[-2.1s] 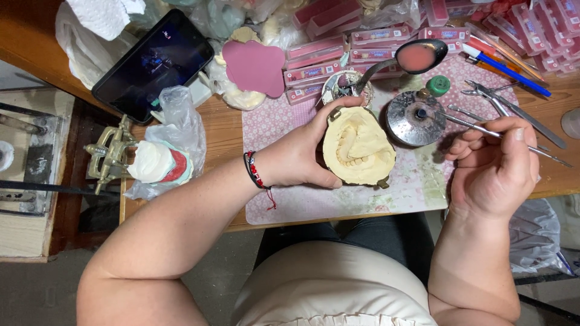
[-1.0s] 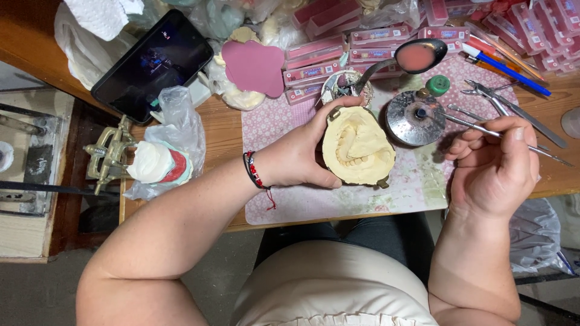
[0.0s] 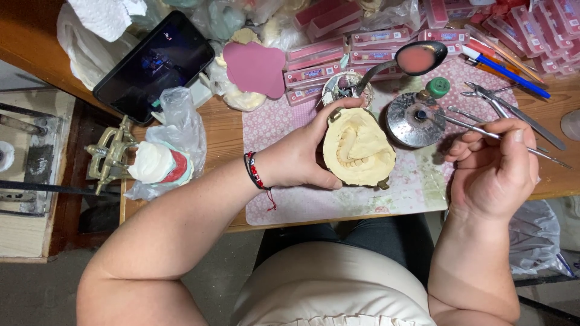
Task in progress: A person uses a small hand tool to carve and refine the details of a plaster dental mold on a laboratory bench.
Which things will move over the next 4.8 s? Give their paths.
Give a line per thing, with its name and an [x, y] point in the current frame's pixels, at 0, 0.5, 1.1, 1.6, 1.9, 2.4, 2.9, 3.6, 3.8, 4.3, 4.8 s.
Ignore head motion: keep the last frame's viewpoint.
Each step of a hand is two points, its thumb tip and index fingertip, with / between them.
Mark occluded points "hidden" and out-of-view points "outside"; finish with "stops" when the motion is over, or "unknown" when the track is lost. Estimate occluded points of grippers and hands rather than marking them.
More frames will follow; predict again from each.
metal wax carving tool: [500, 137] [501, 137] [499, 142] [436, 195] [426, 194] [413, 205] [417, 186] [413, 196] [415, 194] [426, 174] [423, 179]
right hand: [513, 130]/[489, 132] [513, 132]/[489, 132] [534, 140]/[494, 136] [443, 198]/[433, 191] [436, 200]/[427, 194] [403, 195]/[401, 194] [395, 173]/[397, 178] [405, 189]/[382, 180] [404, 183]/[384, 176] [408, 163]/[390, 160] [413, 168]/[398, 163]

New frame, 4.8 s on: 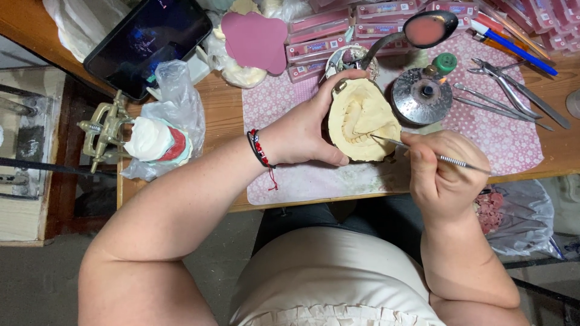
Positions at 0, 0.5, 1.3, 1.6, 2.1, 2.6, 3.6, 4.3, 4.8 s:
metal wax carving tool: [431, 155] [438, 168] [453, 161] [430, 178] [437, 196] [449, 205] [507, 117] stops
right hand: [422, 143]/[405, 140] [430, 164]/[403, 154] [445, 158]/[425, 156] [433, 176]/[412, 174] [430, 192]/[409, 184] [439, 200]/[419, 194] [522, 115]/[498, 109] [525, 117]/[502, 115] [525, 117]/[503, 115]

